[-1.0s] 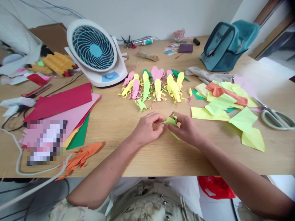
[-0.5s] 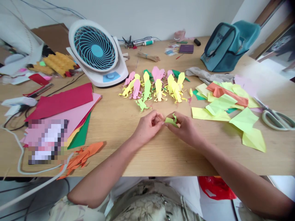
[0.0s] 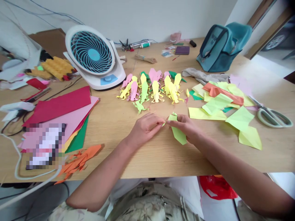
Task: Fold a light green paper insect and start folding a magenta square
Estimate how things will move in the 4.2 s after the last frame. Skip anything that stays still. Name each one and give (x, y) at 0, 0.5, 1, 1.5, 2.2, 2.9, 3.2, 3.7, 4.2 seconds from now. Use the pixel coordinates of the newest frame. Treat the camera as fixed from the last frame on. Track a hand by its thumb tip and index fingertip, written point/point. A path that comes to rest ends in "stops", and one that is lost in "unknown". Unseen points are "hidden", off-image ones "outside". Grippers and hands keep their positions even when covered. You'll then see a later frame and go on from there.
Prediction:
light green paper insect piece with long body: (177, 129) (174, 127) (170, 122) (171, 128) (168, 131) (171, 125) stops
bunch of orange folded paper pieces: (80, 161) (80, 161) (80, 161) (80, 161) (80, 161) (80, 161) (80, 161) (80, 161) (91, 147)
left hand: (163, 124)/(165, 125) (162, 123)/(162, 125) (162, 123)/(158, 123) (163, 123)/(162, 120) (115, 130)/(110, 127) (162, 120)/(160, 123) (160, 120)/(158, 125) (153, 124)/(155, 126) (101, 155)/(97, 137)
right hand: (164, 123)/(169, 126) (163, 123)/(169, 126) (164, 124)/(167, 126) (161, 128)/(166, 129) (158, 132)/(162, 132) (161, 123)/(167, 124) (161, 122)/(167, 125) (162, 118)/(169, 122) (163, 118)/(167, 123)

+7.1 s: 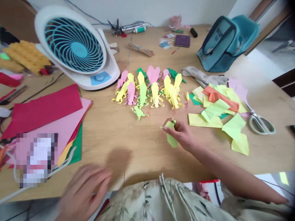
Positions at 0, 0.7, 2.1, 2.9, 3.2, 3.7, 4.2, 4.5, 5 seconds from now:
light green paper insect piece with long body: (171, 132) (156, 125) (151, 126) (151, 124) (153, 126) (155, 134) (155, 129) stops
left hand: (117, 165)/(121, 160) (148, 120)/(147, 123) (152, 124)/(147, 117) (152, 125)/(149, 125) (155, 129)/(150, 124) (154, 136)/(155, 121) (156, 135)/(154, 127) (157, 136)/(154, 127) (151, 126)/(155, 122)
right hand: (162, 128)/(166, 130) (154, 125)/(157, 121) (154, 125)/(154, 128) (152, 129)/(155, 130) (156, 126)/(157, 129) (158, 130)/(160, 136) (157, 133)/(155, 127) (157, 134)/(154, 127) (159, 129)/(156, 124)

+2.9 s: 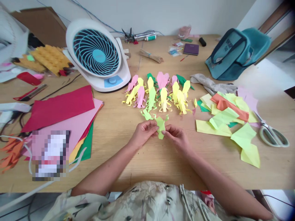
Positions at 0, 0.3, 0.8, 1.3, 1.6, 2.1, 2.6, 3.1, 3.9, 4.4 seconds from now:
light green paper insect piece with long body: (160, 127) (162, 130) (164, 137) (164, 133) (164, 133) (165, 132) (165, 134) (164, 135) (167, 132) (168, 133)
left hand: (162, 128)/(157, 128) (164, 132)/(159, 127) (163, 140)/(164, 125) (165, 139)/(162, 130) (166, 140)/(162, 130) (161, 129)/(164, 126) (160, 130)/(160, 128) (162, 132)/(161, 132) (161, 130)/(158, 134) (164, 133)/(161, 135)
right hand: (162, 132)/(163, 134) (166, 130)/(166, 133) (167, 134)/(168, 140) (165, 137)/(164, 130) (166, 138)/(163, 131) (168, 133)/(165, 128) (167, 134)/(162, 133) (166, 136)/(161, 132) (164, 135)/(161, 128) (163, 136)/(160, 130)

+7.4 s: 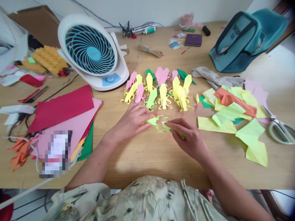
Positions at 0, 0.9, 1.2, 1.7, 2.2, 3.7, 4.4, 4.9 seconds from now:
small light green paper insect piece with legs: (153, 121) (157, 125) (157, 125) (158, 125) (161, 127) stops
left hand: (152, 123)/(157, 117) (156, 127)/(160, 121) (155, 127)/(160, 120) (156, 128)/(160, 122) (156, 127)/(162, 123) (158, 127)/(162, 122) (159, 128)/(162, 124) (159, 130)/(162, 124)

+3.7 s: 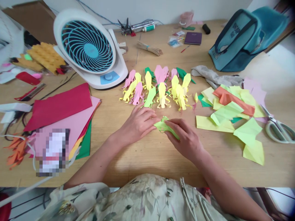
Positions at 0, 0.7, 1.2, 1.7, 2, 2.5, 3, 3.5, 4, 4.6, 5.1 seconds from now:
light green paper insect piece with long body: (169, 129) (167, 124) (166, 128) (165, 130) (166, 130) (170, 130) (174, 132) (173, 136) (173, 136) (172, 134) (171, 134)
small light green paper insect piece with legs: (159, 125) (160, 126) (159, 127) (159, 129) (161, 131) (163, 129) stops
left hand: (156, 126)/(160, 121) (157, 126)/(160, 123) (157, 129)/(160, 123) (158, 132)/(160, 126) (160, 132)/(161, 127) (162, 130)/(165, 125) (160, 130)/(165, 125) (159, 129)/(165, 126) (159, 130)/(166, 127) (159, 130)/(165, 126) (159, 129)/(163, 125)
right hand: (169, 131)/(163, 124) (170, 129)/(166, 126) (169, 131)/(164, 129) (167, 131)/(166, 129) (168, 131)/(166, 130) (170, 130)/(166, 128) (169, 134)/(166, 131) (168, 131)/(165, 135) (167, 132)/(164, 133) (166, 134)/(165, 132) (165, 136)/(167, 131)

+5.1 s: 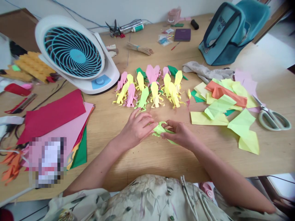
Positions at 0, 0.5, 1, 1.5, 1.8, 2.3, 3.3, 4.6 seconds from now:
small light green paper insect piece with legs: (158, 129) (157, 129) (158, 129) (158, 129) (159, 131) (157, 116) (155, 124) (152, 124)
left hand: (153, 130)/(157, 125) (154, 130)/(158, 125) (155, 131)/(159, 125) (155, 132)/(160, 125) (155, 132)/(161, 126) (155, 126)/(149, 103) (160, 131)/(161, 124) (158, 132)/(159, 123)
right hand: (160, 135)/(162, 130) (159, 134)/(164, 128) (161, 130)/(163, 127) (162, 129)/(164, 127) (162, 129)/(165, 129) (167, 122)/(170, 122) (164, 126)/(167, 127) (162, 132)/(160, 127)

